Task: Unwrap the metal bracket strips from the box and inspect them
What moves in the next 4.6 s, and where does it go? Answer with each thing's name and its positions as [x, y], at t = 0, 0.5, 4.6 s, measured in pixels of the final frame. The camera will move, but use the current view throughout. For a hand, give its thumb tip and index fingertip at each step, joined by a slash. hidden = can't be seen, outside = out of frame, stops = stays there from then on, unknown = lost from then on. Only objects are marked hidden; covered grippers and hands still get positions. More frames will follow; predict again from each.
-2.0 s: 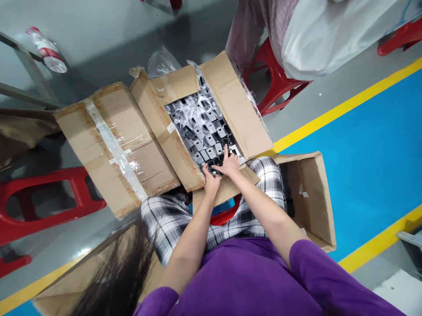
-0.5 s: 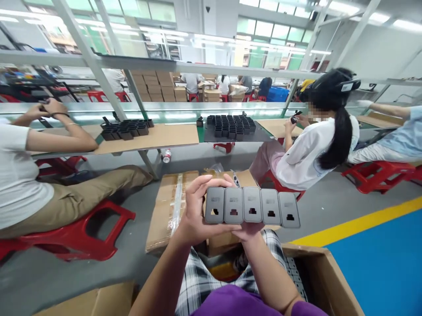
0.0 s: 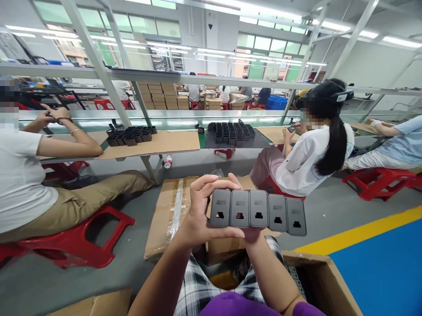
row of black rectangular casings: [258, 210] [261, 212] [247, 197]
left hand: [245, 245]/[219, 182] [247, 240]/[222, 183] [268, 226]/[272, 203]
right hand: [254, 194]/[232, 177] [255, 193]/[232, 177] [245, 186]/[235, 174]

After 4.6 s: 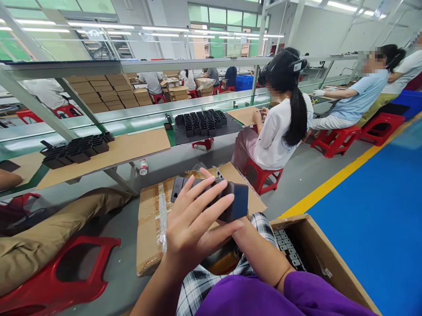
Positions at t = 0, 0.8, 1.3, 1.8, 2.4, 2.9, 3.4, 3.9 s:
row of black rectangular casings: [214, 195] [236, 206] [237, 204] [230, 205] [227, 207] [226, 206] [225, 204] [222, 202]
left hand: [237, 221]/[233, 199] [213, 233]/[172, 181] [215, 237]/[181, 186] [208, 232]/[185, 187] [207, 241]/[189, 195] [207, 240]/[188, 194] [207, 231]/[190, 189] [205, 227]/[190, 188]
right hand: [213, 182]/[202, 171] [231, 186]/[207, 175] [230, 188]/[205, 175] [228, 188]/[203, 176] [224, 188]/[201, 177] [222, 189]/[200, 178] [224, 187]/[202, 176] [226, 185]/[201, 175]

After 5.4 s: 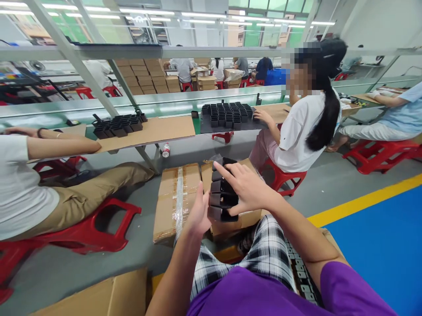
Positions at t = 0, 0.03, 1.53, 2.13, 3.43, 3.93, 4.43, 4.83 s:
row of black rectangular casings: [223, 190] [223, 191] [215, 203] [212, 199] [209, 198] [210, 197] [209, 197] [206, 196]
black rectangular casing: hidden hidden [225, 232] [231, 225] stops
left hand: [203, 180]/[224, 182] [205, 179]/[225, 183] [190, 185]/[220, 184] [178, 186]/[203, 170] [178, 188]/[203, 170] [179, 184]/[204, 170] [179, 182]/[205, 170] [176, 183]/[201, 167]
right hand: [226, 209]/[213, 164] [226, 210]/[211, 165] [228, 221]/[202, 208] [230, 209]/[217, 205] [228, 214]/[216, 195] [228, 217]/[220, 182] [225, 213]/[219, 170] [223, 213]/[215, 172]

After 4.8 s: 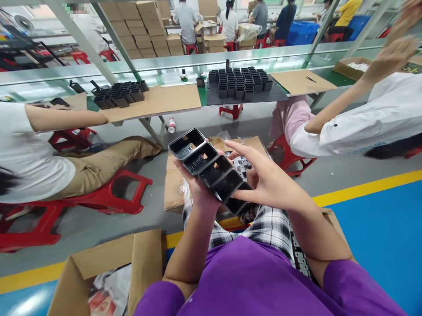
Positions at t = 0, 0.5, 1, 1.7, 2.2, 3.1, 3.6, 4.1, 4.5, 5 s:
row of black rectangular casings: [212, 170] [209, 165] [205, 171] [189, 162] [185, 167] [162, 173] [157, 177] [158, 173] [158, 171] [164, 169]
black rectangular casing: [238, 201] [236, 195] [241, 202] [231, 176] [234, 176] [235, 175] [238, 181] [255, 171] [257, 169] [257, 168]
left hand: [177, 154]/[206, 139] [169, 153]/[202, 134] [162, 161]/[192, 137] [132, 181]/[179, 139] [132, 186]/[169, 150] [137, 187]/[154, 149] [136, 183]/[157, 152] [128, 186]/[163, 154] [127, 190]/[165, 152] [133, 189]/[168, 151]
right hand: [231, 189]/[223, 143] [234, 186]/[225, 148] [238, 188]/[225, 155] [230, 198]/[236, 152] [227, 198]/[238, 153] [233, 200]/[234, 178] [232, 208]/[249, 172] [243, 192]/[265, 155] [246, 187]/[263, 150] [245, 184]/[262, 149]

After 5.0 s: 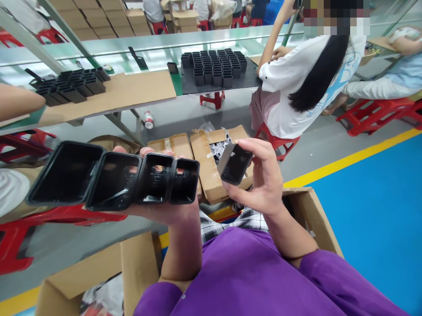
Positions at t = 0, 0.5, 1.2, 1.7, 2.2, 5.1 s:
row of black rectangular casings: [120, 179] [128, 174] [181, 160] [196, 164] [203, 183] [101, 91]
black rectangular casing: [235, 164] [233, 164] [221, 175] [218, 181] [215, 199] hidden
left hand: [77, 211]/[122, 156] [87, 201]/[132, 152] [137, 168]/[172, 140] [163, 158]/[193, 151] [183, 172]/[206, 166] unknown
right hand: [224, 183]/[238, 143] [223, 181]/[235, 142] [213, 192]/[216, 157] [215, 181]/[201, 142] [208, 197]/[175, 170] [104, 100]/[92, 81]

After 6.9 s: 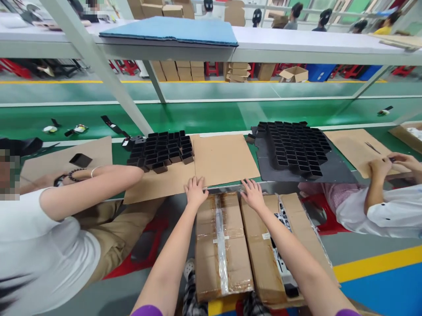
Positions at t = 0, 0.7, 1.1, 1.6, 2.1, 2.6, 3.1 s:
black rectangular casing: [250, 139] [250, 139] [265, 135] hidden hidden hidden hidden
left hand: [205, 190]/[203, 177] [203, 193]/[202, 179] [204, 193]/[202, 179] [205, 191]/[201, 177] [204, 195]/[199, 178] [203, 196]/[198, 178] [202, 200]/[200, 181]
right hand: [242, 192]/[240, 181] [249, 141]/[249, 137] [264, 137]/[263, 136] [232, 171]/[234, 162] [233, 176]/[235, 166] [238, 183]/[231, 177] [246, 182]/[237, 177]

